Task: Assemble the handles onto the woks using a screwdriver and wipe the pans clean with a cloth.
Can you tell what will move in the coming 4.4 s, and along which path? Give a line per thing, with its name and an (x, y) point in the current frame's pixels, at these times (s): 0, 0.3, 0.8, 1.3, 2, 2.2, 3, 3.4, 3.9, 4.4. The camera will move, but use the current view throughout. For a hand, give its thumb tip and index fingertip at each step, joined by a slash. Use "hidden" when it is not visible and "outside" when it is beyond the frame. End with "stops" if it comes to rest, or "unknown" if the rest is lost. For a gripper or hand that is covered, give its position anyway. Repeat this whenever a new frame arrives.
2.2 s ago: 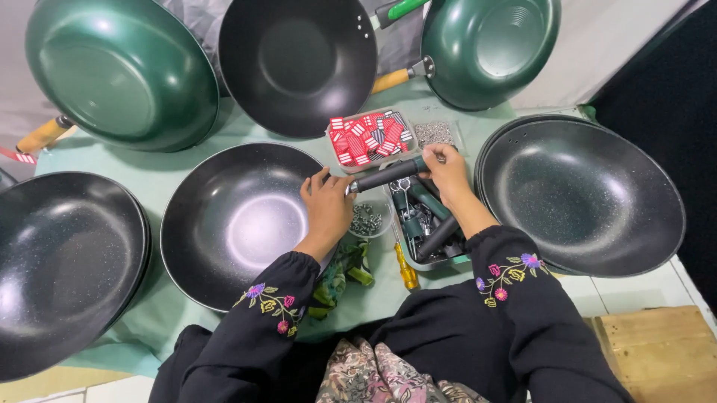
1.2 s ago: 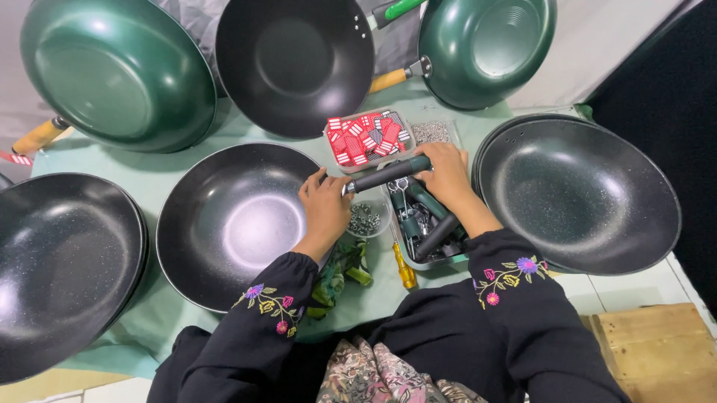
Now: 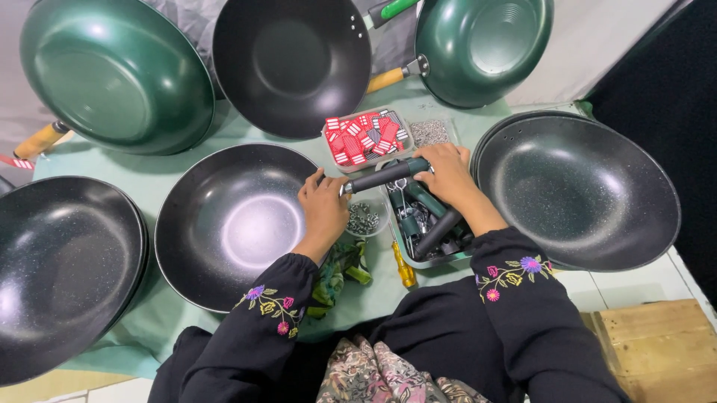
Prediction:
right hand: (415, 178)/(414, 156) (416, 175)/(412, 150) (434, 160)/(438, 150) (434, 157)/(438, 152) (436, 152)/(436, 150) (435, 153)/(435, 152) (434, 152)/(432, 150) (434, 152)/(432, 152) (430, 168)/(432, 152) (433, 157)/(428, 157)

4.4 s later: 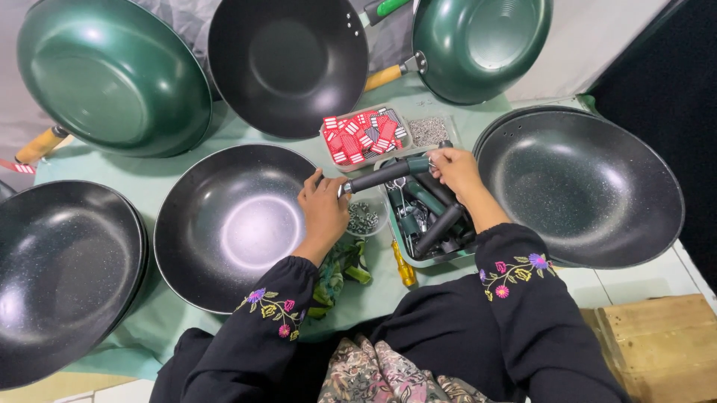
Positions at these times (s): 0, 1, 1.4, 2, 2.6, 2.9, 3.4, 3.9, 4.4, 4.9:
left hand: (345, 196)/(346, 182) (344, 197)/(345, 183) (344, 197)/(345, 183) (344, 197)/(345, 183) (342, 197)/(343, 183) (342, 198)/(344, 184) (366, 201)/(355, 174) (411, 181)/(407, 159) stops
right hand: (434, 155)/(429, 154) (435, 152)/(433, 155) (430, 163)/(432, 156) (432, 157)/(427, 157) (420, 168)/(423, 161) (419, 167)/(419, 158) (431, 159)/(424, 156) (427, 160)/(425, 154) (426, 154)/(423, 158) (424, 170)/(424, 155)

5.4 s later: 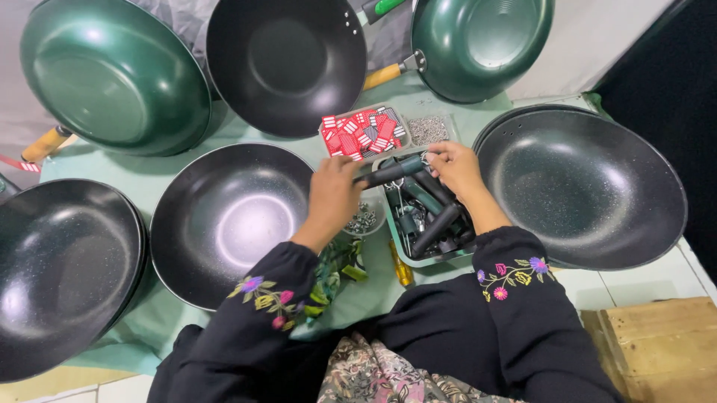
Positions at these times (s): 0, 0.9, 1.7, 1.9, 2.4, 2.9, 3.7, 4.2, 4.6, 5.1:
left hand: (363, 185)/(362, 164) (333, 214)/(325, 193) stops
right hand: (429, 156)/(429, 150) (431, 160)/(432, 154) (430, 172)/(432, 156) (430, 160)/(430, 168) (428, 158)/(431, 159) (421, 162)/(421, 157) (427, 155)/(424, 164) (426, 154)/(424, 153) (428, 157)/(427, 157) (430, 173)/(426, 157)

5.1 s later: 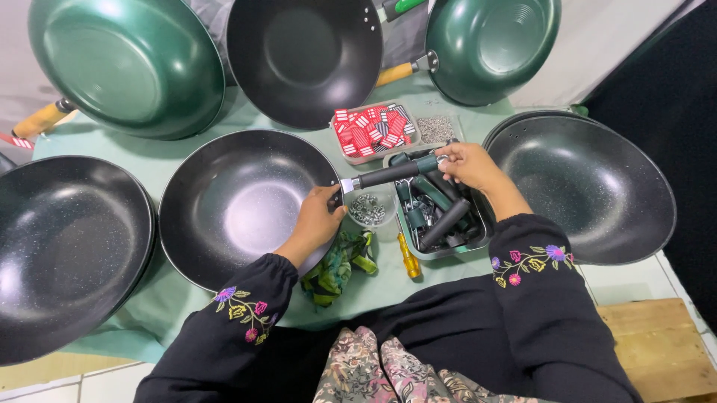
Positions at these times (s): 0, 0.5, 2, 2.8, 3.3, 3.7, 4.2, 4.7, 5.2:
right hand: (440, 168)/(436, 153) (438, 157)/(437, 154) (437, 166)/(438, 150) (439, 155)/(437, 152) stops

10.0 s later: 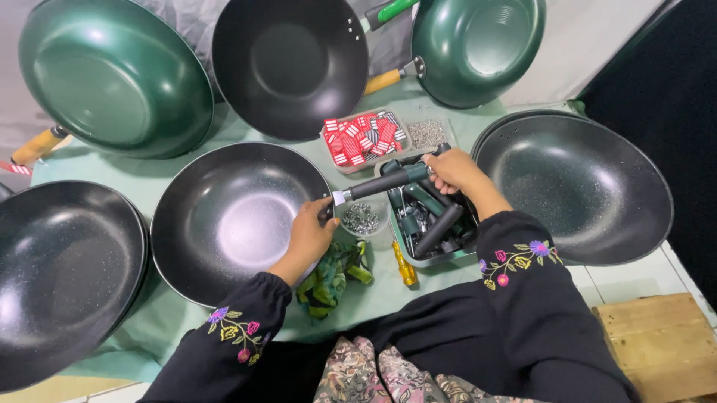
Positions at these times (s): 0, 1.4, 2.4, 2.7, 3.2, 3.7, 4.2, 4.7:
small silver ball chain: hidden hidden (424, 113) (427, 105) (426, 103) (408, 119) (391, 137) (390, 125)
left hand: (336, 220)/(329, 201) (413, 157)/(415, 142) (412, 129)/(410, 128) (408, 131)/(410, 132) (409, 124)/(410, 128) (405, 121)/(409, 120) (383, 145)/(368, 132) (377, 131)/(373, 129)
right hand: (428, 161)/(431, 179) (428, 137)/(424, 141) (423, 110)/(419, 109) (428, 106)/(426, 104) (432, 101)/(427, 99) (414, 120)/(412, 122) (392, 134)/(392, 136) (392, 123)/(391, 122)

